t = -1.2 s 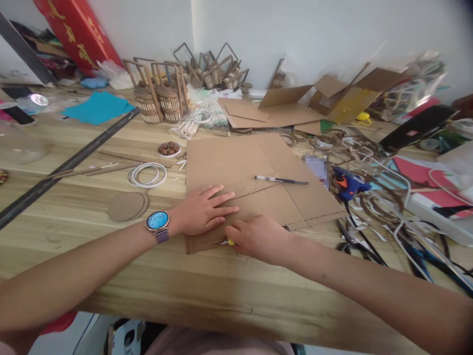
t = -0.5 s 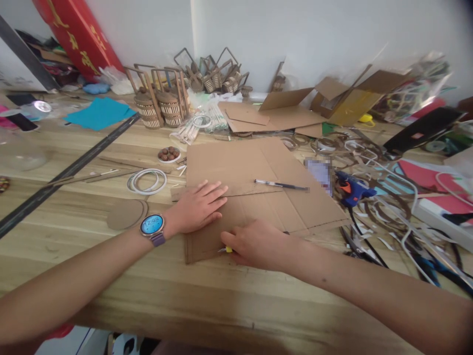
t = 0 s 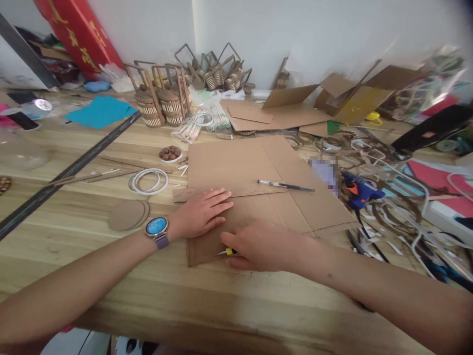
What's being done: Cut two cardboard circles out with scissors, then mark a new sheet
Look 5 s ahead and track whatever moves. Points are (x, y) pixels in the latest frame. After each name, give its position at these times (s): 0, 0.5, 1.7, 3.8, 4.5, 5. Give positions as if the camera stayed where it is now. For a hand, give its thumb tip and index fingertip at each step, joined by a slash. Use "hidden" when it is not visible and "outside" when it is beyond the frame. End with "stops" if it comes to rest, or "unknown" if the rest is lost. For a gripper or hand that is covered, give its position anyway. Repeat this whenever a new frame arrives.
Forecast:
yellow utility knife: (230, 251) (221, 248) (217, 254) (222, 253) (202, 255) hidden
left hand: (225, 220)/(232, 205) (229, 226)/(234, 204) (230, 233)/(238, 210) (231, 232)/(240, 211) unknown
right hand: (230, 260)/(233, 247) (223, 253)/(227, 249) (245, 251)/(236, 255) (250, 245)/(240, 249) (224, 246)/(216, 254) unknown

